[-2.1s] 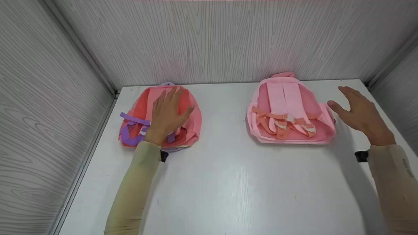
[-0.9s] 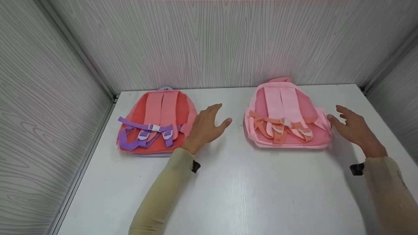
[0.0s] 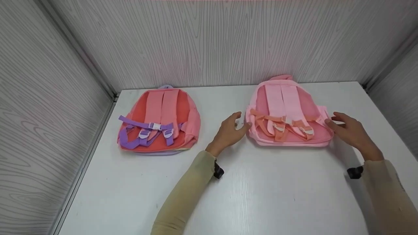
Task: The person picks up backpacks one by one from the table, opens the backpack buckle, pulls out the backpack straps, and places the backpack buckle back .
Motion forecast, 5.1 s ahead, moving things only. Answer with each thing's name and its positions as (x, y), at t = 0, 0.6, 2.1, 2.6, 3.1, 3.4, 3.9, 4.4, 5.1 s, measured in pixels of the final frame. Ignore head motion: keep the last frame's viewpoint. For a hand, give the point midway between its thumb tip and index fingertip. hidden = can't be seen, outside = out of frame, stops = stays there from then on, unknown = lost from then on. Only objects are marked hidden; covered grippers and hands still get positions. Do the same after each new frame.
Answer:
light pink backpack with orange straps: (288, 114) (288, 114) (286, 116) (284, 116) (281, 117) (278, 118) (273, 119) (267, 120) (261, 123)
left hand: (243, 115) (250, 117) (248, 120) (247, 121) (243, 123) (241, 123) (236, 125) (231, 126) (225, 129)
right hand: (327, 114) (325, 116) (321, 118) (319, 119) (315, 120) (313, 121) (308, 122) (302, 122) (297, 125)

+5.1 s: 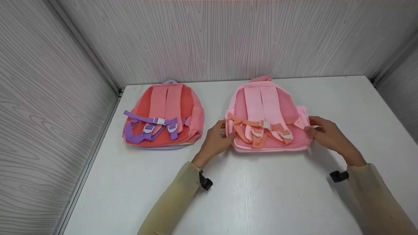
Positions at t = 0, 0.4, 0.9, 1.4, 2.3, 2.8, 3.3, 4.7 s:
light pink backpack with orange straps: (266, 117) (264, 119) (260, 120) (255, 121) (246, 126) stops
left hand: (229, 124) (226, 125) (222, 127) (218, 128) (208, 133) (205, 133) (209, 127) (235, 127)
right hand: (302, 120) (299, 121) (294, 123) (290, 124) (282, 129) (287, 124) (282, 119) (256, 129)

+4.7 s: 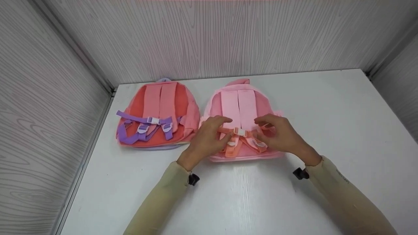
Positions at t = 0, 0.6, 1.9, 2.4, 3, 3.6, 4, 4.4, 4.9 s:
left hand: (230, 125) (235, 126) (237, 129) stops
right hand: (252, 126) (245, 129) (238, 131) stops

